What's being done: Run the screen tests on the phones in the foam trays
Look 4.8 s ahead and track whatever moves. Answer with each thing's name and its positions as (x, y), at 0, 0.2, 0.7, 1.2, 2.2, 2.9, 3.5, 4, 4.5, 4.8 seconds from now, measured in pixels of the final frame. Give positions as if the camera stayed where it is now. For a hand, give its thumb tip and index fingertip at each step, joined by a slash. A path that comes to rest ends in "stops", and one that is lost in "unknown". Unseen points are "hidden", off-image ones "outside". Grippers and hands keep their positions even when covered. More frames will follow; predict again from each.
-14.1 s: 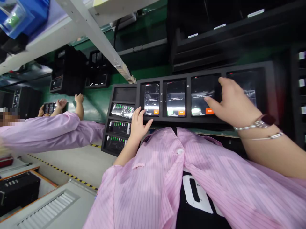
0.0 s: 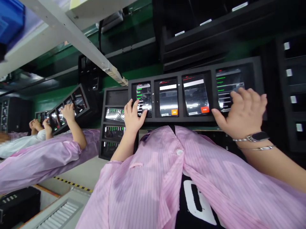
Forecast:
left hand: (146, 110)/(139, 101) (146, 109)/(139, 100) (148, 83)/(144, 77) (161, 64)/(157, 70) (141, 107)/(135, 98) (141, 109)/(137, 101) (141, 110)/(139, 104) (134, 112)/(123, 103) (142, 120)/(131, 106) (148, 124)/(142, 113)
right hand: (213, 111)/(233, 88) (213, 109)/(230, 89) (223, 68)/(226, 61) (203, 57)/(206, 65) (233, 105)/(233, 96) (182, 112)/(180, 101) (192, 112)/(190, 101) (269, 101)/(263, 107) (256, 108)/(261, 102) (215, 122)/(216, 108)

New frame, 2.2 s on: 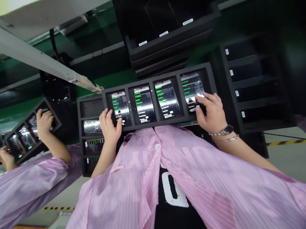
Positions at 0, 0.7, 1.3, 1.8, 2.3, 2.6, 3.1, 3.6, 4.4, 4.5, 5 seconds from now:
left hand: (120, 120)/(112, 111) (120, 121)/(114, 114) (121, 122)/(118, 116) (113, 126)/(100, 117) (123, 133)/(109, 119) (130, 135)/(122, 124) (147, 130)/(140, 118) (146, 127)/(139, 117) (125, 128)/(114, 119) (124, 129)/(114, 120) (123, 128)/(112, 118)
right hand: (196, 108)/(195, 100) (158, 120)/(154, 110) (166, 119)/(163, 109) (219, 102)/(218, 106) (213, 107)/(216, 101) (185, 128)/(183, 115) (192, 123)/(192, 114) (172, 126)/(172, 115) (187, 123)/(197, 106) (190, 121)/(200, 104) (194, 119)/(208, 101)

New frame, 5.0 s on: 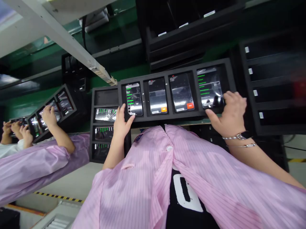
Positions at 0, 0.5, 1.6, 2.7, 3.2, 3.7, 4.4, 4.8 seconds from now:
black foam tray holding four phones: (169, 94) (170, 90) (176, 91) (193, 89) outside (301, 61) (284, 72) (284, 72)
left hand: (133, 116)/(123, 105) (116, 112)/(111, 102) (97, 151)/(76, 122) (128, 110)/(121, 97) (207, 82)/(200, 48) (149, 100)/(146, 89) (159, 90)/(159, 76) (187, 88)/(194, 77)
right hand: (207, 111)/(224, 94) (293, 80)/(262, 78) (234, 106)/(232, 94) outside/(302, 100) outside unknown

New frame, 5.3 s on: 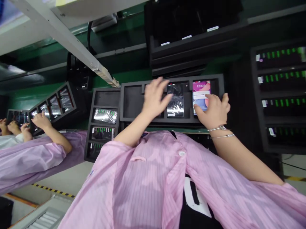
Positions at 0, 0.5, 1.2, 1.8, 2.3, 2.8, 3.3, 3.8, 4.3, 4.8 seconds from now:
left hand: (168, 96)/(164, 83) (137, 113)/(127, 103) (153, 104)/(142, 88) (155, 116)/(148, 103) (154, 114)/(149, 105) (156, 107)/(149, 96) (153, 126)/(149, 114) (152, 102)/(143, 86) (154, 118)/(147, 104) (154, 112)/(148, 100)
right hand: (195, 105)/(205, 95) (196, 109)/(207, 97) (184, 95)/(192, 82) (173, 116)/(175, 104) (170, 116)/(173, 104) (171, 116)/(173, 106) (179, 124)/(180, 116) (183, 97)/(191, 83) (175, 118)/(178, 107) (166, 116)/(170, 102)

